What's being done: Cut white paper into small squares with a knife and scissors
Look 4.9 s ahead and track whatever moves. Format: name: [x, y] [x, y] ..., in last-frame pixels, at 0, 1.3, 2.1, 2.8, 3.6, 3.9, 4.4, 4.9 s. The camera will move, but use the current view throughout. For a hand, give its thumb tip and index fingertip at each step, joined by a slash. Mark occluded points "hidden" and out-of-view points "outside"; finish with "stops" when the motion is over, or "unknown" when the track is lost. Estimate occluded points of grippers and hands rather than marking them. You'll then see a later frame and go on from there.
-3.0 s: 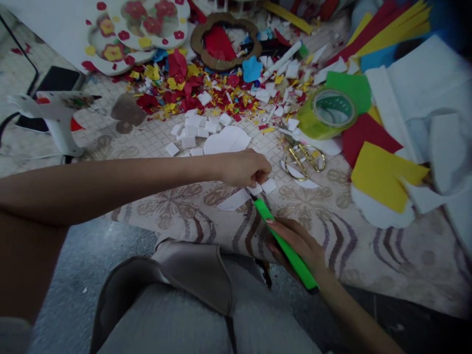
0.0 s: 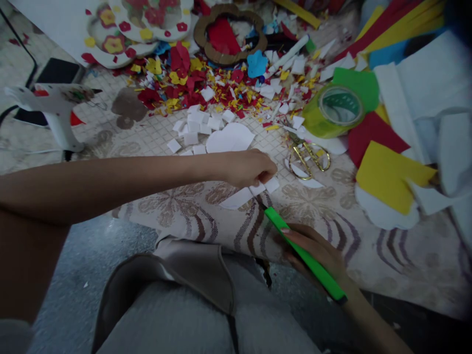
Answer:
green utility knife: [303, 253] [310, 257] [311, 255] [306, 247] [311, 245] stops
small white paper square: [257, 189] [258, 187] [258, 187] [257, 187] [266, 179] stops
small white paper square: [272, 184] [272, 184] [272, 184] [272, 185] [282, 177] stops
left hand: [253, 181]/[260, 185] [257, 179]/[262, 180] [244, 182]/[248, 187] [239, 199]/[244, 189] [241, 199]/[244, 193] [243, 199]/[245, 193] [241, 198]/[245, 193] [241, 195]/[245, 188]
right hand: [286, 251]/[279, 231] [291, 254]/[286, 232] [291, 254]/[287, 232] [289, 244]/[283, 226] [292, 243]/[287, 224] stops

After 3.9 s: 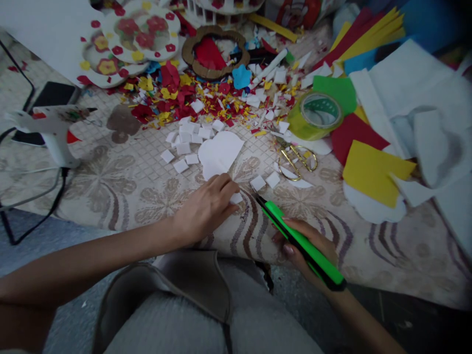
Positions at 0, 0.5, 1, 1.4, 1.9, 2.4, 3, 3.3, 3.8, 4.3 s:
green utility knife: [302, 244] [302, 244] [303, 244] [307, 248] [300, 255] [297, 257] [296, 258] [272, 257] [257, 252] [251, 252]
left hand: [237, 203]/[238, 197] [235, 202]/[238, 198] [234, 199]/[237, 193] [231, 190]/[236, 193] [232, 191]/[238, 194] [234, 189]/[243, 197] [232, 189]/[242, 195] stops
right hand: [286, 242]/[280, 225] [286, 243]/[280, 224] [286, 243]/[281, 223] [291, 250]/[285, 231] [285, 257]/[280, 235] [282, 259]/[277, 237] [280, 260]/[276, 237] [259, 259]/[253, 235] [247, 252]/[237, 233] [243, 250]/[233, 230]

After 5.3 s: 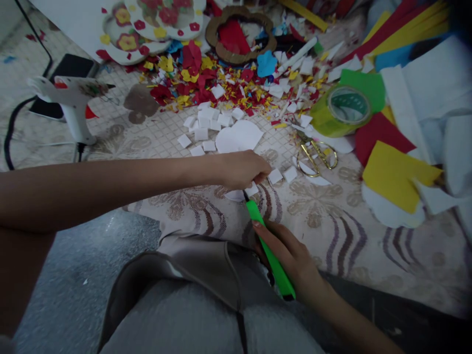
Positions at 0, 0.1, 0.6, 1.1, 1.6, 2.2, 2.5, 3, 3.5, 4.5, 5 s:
green utility knife: [269, 247] [270, 247] [274, 250] [278, 254] [301, 268] [286, 246] [285, 245] [279, 243] [280, 246] [308, 257] [309, 256]
left hand: [247, 183]/[255, 186] [247, 183]/[255, 186] [247, 183]/[255, 186] [247, 181]/[255, 187] [248, 183]/[254, 187] [246, 183]/[253, 186] [244, 182]/[254, 185] [245, 183]/[254, 186] [248, 182]/[257, 186] [243, 182]/[249, 184] [235, 189]/[242, 192]
right hand: [260, 247]/[255, 225] [260, 246]/[255, 225] [265, 248]/[258, 228] [269, 252]/[262, 231] [287, 263]/[280, 244] [273, 245]/[266, 227] [272, 247]/[266, 226] [268, 241]/[259, 221] [268, 247]/[262, 225] [290, 258]/[289, 233] [290, 256]/[289, 232]

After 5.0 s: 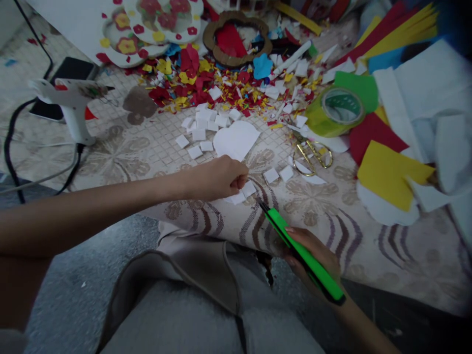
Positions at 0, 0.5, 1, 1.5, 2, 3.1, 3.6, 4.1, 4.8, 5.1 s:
green utility knife: [304, 253] [304, 252] [306, 251] [312, 248] [312, 245] [321, 235] stops
left hand: [232, 188]/[239, 191] [229, 193]/[242, 196] [234, 201]/[243, 194] [230, 197]/[241, 196] [235, 206]/[243, 192] [226, 189]/[239, 192] [232, 191]/[247, 199] [235, 194]/[244, 199] stops
right hand: [286, 254]/[284, 230] [287, 255]/[285, 231] [287, 254]/[287, 231] [294, 252]/[295, 231] [293, 249]/[292, 228] [309, 239]/[315, 218] stops

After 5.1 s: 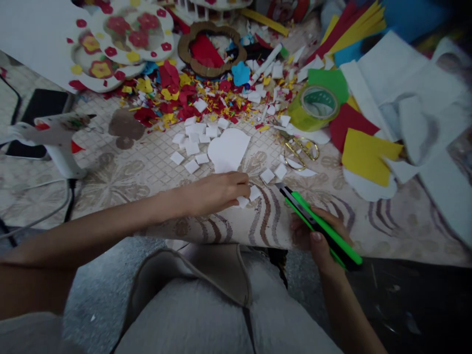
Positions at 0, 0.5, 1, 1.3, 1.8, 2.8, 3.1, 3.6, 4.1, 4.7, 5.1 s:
green utility knife: [322, 227] [323, 228] [323, 228] [323, 228] [316, 236] [302, 252] [301, 251] [301, 251] [300, 250] [301, 250] [325, 262]

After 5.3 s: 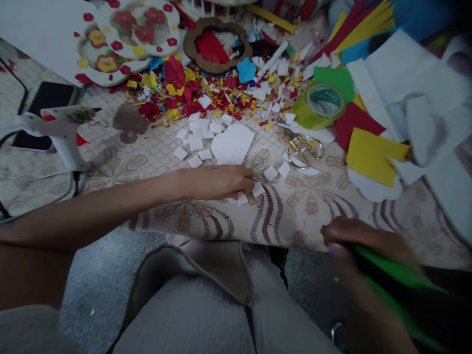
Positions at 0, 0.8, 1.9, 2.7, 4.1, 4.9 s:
green utility knife: [395, 285] [258, 232] [355, 281] [258, 254] [256, 260] [267, 263]
left hand: [242, 195]/[251, 202] [243, 185]/[247, 187] [238, 194]/[243, 193] [238, 194]/[239, 197] stops
right hand: [322, 241]/[319, 232] [261, 230]/[244, 203] [318, 278]/[314, 249] [249, 242]/[245, 244] [257, 257]/[240, 249] [254, 251]/[251, 249]

